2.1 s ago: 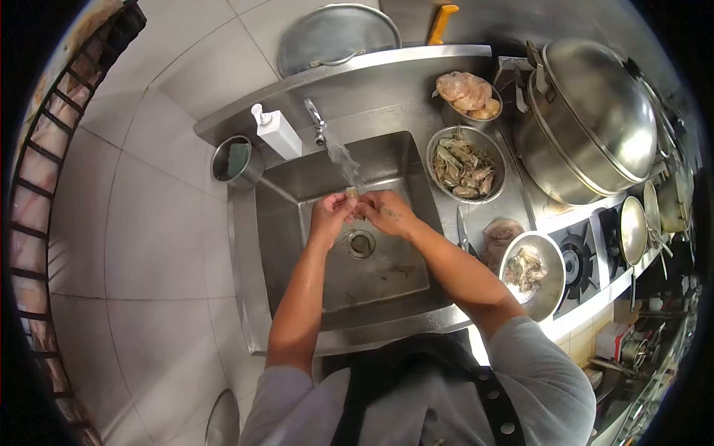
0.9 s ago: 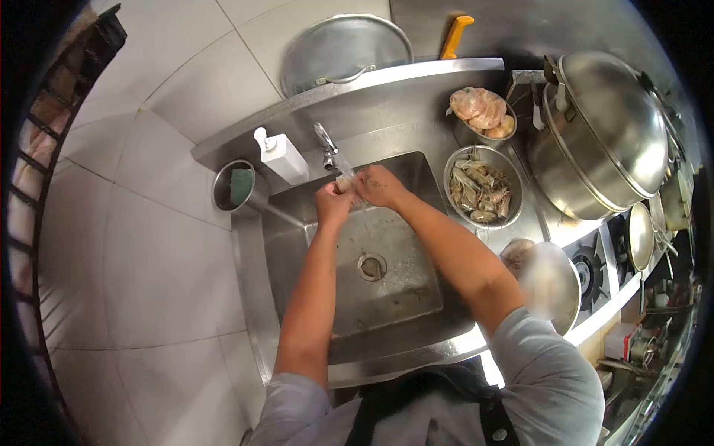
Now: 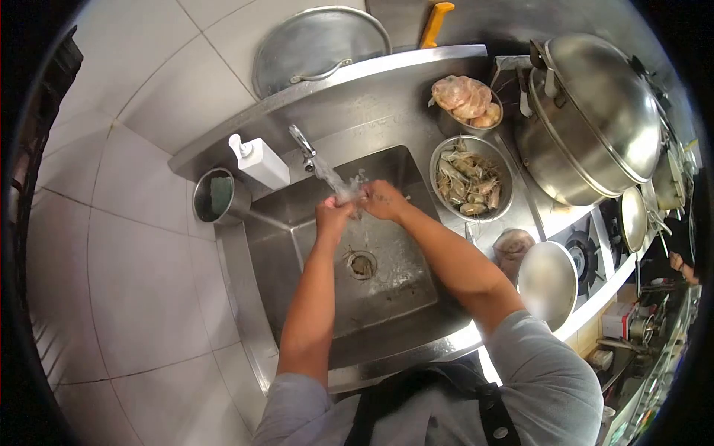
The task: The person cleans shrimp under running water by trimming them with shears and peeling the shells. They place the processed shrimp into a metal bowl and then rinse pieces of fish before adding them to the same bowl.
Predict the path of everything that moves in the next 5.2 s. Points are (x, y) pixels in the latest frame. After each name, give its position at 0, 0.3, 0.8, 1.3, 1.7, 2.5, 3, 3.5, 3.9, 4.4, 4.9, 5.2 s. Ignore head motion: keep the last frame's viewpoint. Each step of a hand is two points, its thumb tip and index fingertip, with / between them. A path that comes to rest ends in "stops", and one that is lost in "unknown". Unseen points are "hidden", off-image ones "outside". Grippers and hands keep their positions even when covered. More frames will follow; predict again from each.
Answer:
black-handled kitchen shears: (470, 235) (470, 235) (470, 235) (470, 235) (470, 235) (470, 235) (470, 235) (470, 235) (470, 235) (470, 235) (455, 263) (453, 263)
raw shrimp: (350, 197) (352, 199) (351, 199) (344, 193) (343, 195) (345, 202) (342, 201) (348, 202) (442, 236) (554, 297) hidden hidden
left hand: (355, 199)/(353, 193) (358, 205)/(356, 199) (350, 200)/(349, 194) (346, 199)/(344, 196) (353, 200)/(355, 200) (338, 188)/(345, 183) (334, 184)/(334, 182) (351, 186)/(340, 182) (443, 224)/(429, 210) (526, 255)/(513, 234) (475, 167)/(483, 161) (470, 170)/(474, 162)
right hand: (359, 191)/(365, 193) (362, 193)/(366, 197) (363, 189)/(368, 192) (358, 179)/(362, 182) (352, 186)/(357, 185) (400, 267)/(403, 276) (436, 304)/(437, 306) (455, 316)/(455, 316) (456, 320)/(451, 314) (460, 317)/(453, 310) (477, 311)/(481, 299) (487, 296)/(490, 288)

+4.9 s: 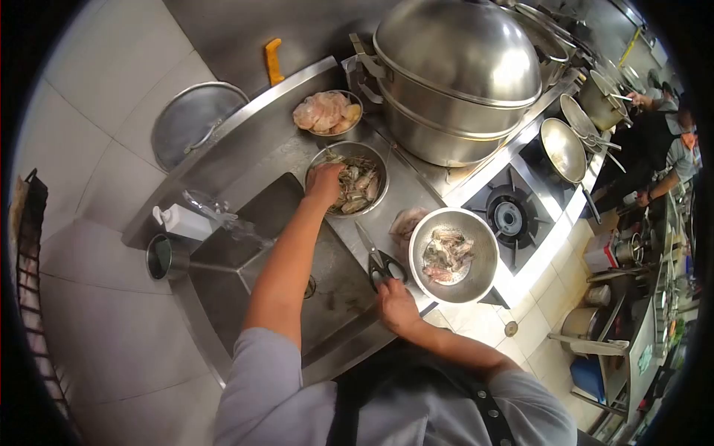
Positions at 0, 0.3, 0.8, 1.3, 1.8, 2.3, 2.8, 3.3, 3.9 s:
black-handled kitchen shears: (377, 259) (377, 258) (357, 295) (301, 270) (301, 275) (295, 281) (306, 289) (286, 282) (290, 287)
raw shrimp: hidden (336, 173) (239, 232) (258, 248) (262, 265) (268, 266) (260, 261) stops
left hand: (334, 170)/(342, 162) (336, 174)/(339, 165) (237, 222)/(237, 222) (262, 249)/(256, 241) (267, 265)/(262, 257) (270, 261)/(267, 259) (259, 255)/(258, 256) (268, 250)/(261, 252) (266, 257)/(263, 260)
right hand: (377, 296)/(380, 284) (389, 280)/(392, 272) (362, 310)/(362, 312) (298, 277)/(310, 297) (296, 282)/(314, 297) (299, 279)/(305, 307) (311, 288)/(315, 317) (290, 279)/(289, 310) (290, 292)/(298, 315)

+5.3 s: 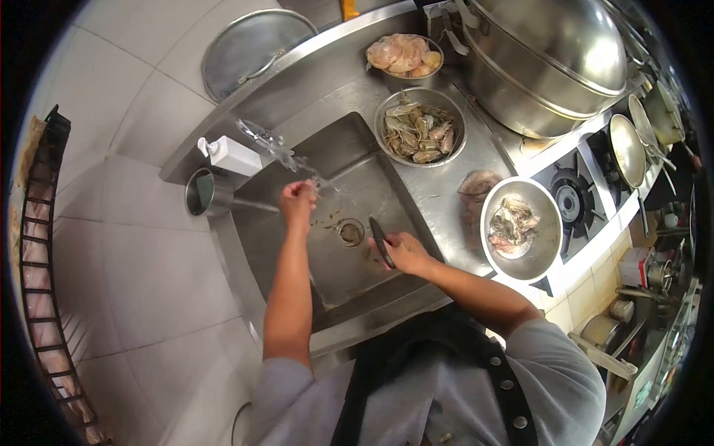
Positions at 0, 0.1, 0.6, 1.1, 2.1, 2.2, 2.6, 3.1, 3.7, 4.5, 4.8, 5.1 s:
black-handled kitchen shears: (376, 231) (401, 228) (441, 188) stops
raw shrimp: (307, 188) (301, 174) (296, 165) (277, 160) (296, 167) (297, 167) (298, 166) (296, 163) (290, 168) (287, 171) (288, 168) (288, 174)
left hand: (312, 178)/(309, 183) (301, 162)/(299, 165) (303, 160)/(296, 156) (277, 157)/(279, 154) (294, 167)/(293, 160) (295, 167)/(294, 162) (297, 167)/(299, 163) (294, 169)/(292, 163) (300, 166)/(296, 163) (301, 169)/(299, 162) (299, 167)/(293, 161) (294, 169)/(289, 163)
right hand: (372, 240)/(384, 251) (403, 243)/(415, 244) (416, 236)/(426, 217) (286, 163)/(290, 160) (298, 160)/(306, 165) (299, 159)/(308, 164) (301, 161)/(310, 165) (298, 162)/(305, 164) (296, 163)/(301, 160) (292, 160)/(299, 160) (292, 156)/(301, 156) (303, 142)/(313, 142)

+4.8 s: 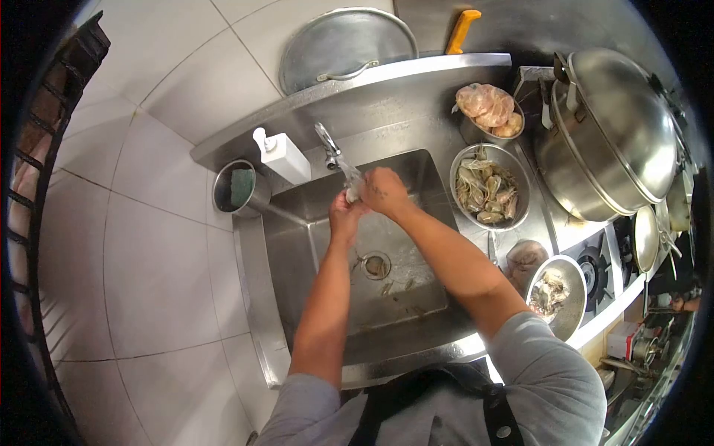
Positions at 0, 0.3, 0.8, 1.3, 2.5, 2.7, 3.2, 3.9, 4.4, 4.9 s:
black-handled kitchen shears: (493, 245) (493, 245) (493, 245) (493, 245) (493, 245) (493, 245) (498, 283) (481, 277) (451, 313) (424, 296)
raw shrimp: (353, 193) (348, 198) (367, 197) (372, 199) (566, 329) hidden hidden hidden hidden hidden
raw shrimp: hidden hidden hidden hidden hidden hidden (485, 181) (351, 197) (366, 194) (360, 235)
left hand: (364, 195)/(358, 187) (356, 195)/(350, 186) (373, 198)/(369, 190) (370, 196)/(365, 191) (481, 191)/(481, 186) (480, 176)/(488, 170) (480, 196)/(484, 186) (348, 162)/(359, 166) (376, 193)/(366, 184) (366, 235)/(361, 226)
right hand: (363, 182)/(370, 185) (379, 171)/(388, 173) (376, 208)/(374, 194) (381, 194)/(381, 185) (557, 335)/(565, 320) (525, 362)/(531, 346) (483, 324)/(490, 309) (485, 305)/(486, 305) (458, 329)/(453, 336) (429, 309)/(429, 324)

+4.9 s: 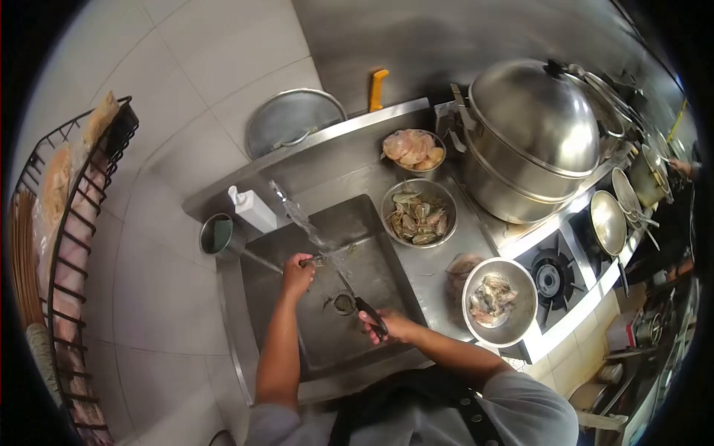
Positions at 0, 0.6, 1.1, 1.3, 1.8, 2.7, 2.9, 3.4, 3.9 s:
black-handled kitchen shears: (359, 303) (349, 279) (344, 267) (342, 273) (344, 286) (358, 282) (357, 297) (422, 308) (428, 280)
raw shrimp: (309, 262) (298, 222) (311, 249) (307, 252) (316, 251) (317, 261) (304, 248) (311, 218) (318, 236)
left hand: (313, 262)/(309, 256) (306, 221)/(301, 215) (317, 252)/(316, 242) (311, 256)/(312, 247) (318, 250)/(315, 243) (314, 256)/(312, 254) (302, 242)/(299, 243) (307, 214)/(308, 211) (324, 236)/(321, 230)
right hand: (360, 310)/(368, 327) (353, 281)/(351, 308) (350, 265)/(351, 294) (346, 274)/(356, 295) (356, 281)/(343, 312) (362, 287)/(366, 306) (364, 304)/(366, 324) (417, 327)/(432, 326) (411, 318)/(411, 301)

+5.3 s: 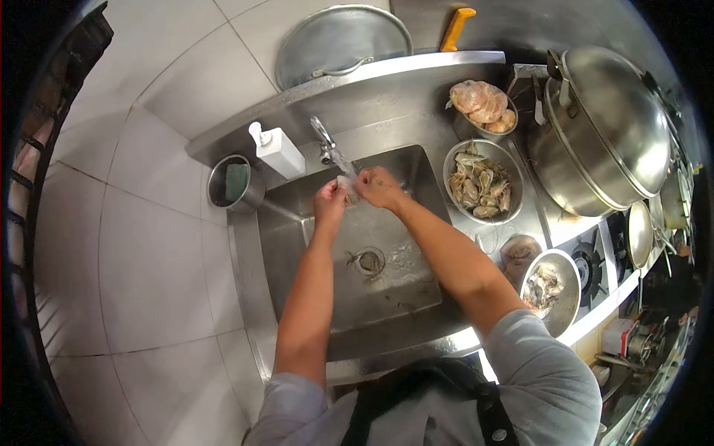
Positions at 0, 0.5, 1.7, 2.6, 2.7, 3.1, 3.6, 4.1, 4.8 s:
black-handled kitchen shears: (480, 242) (480, 242) (480, 242) (480, 242) (480, 242) (480, 242) (480, 242) (480, 242) (482, 277)
raw shrimp: (347, 187) (346, 182) (356, 200) (356, 193) (360, 193) (353, 206) (485, 256) (548, 311) (548, 311)
left hand: (346, 181)/(347, 180) (355, 189)/(355, 182) (361, 200)/(360, 193) (356, 185)/(358, 180) (370, 193)/(367, 186) (365, 212)/(359, 198) (521, 272)/(518, 260) (489, 194)/(486, 188) (467, 150)/(465, 142)
right hand: (357, 179)/(362, 183) (359, 181)/(365, 183) (391, 198)/(402, 200) (431, 309)/(437, 302) (437, 314)/(444, 305) (460, 337)/(463, 323) (471, 347)/(473, 336) (478, 339)/(481, 329) (491, 304)/(496, 296)

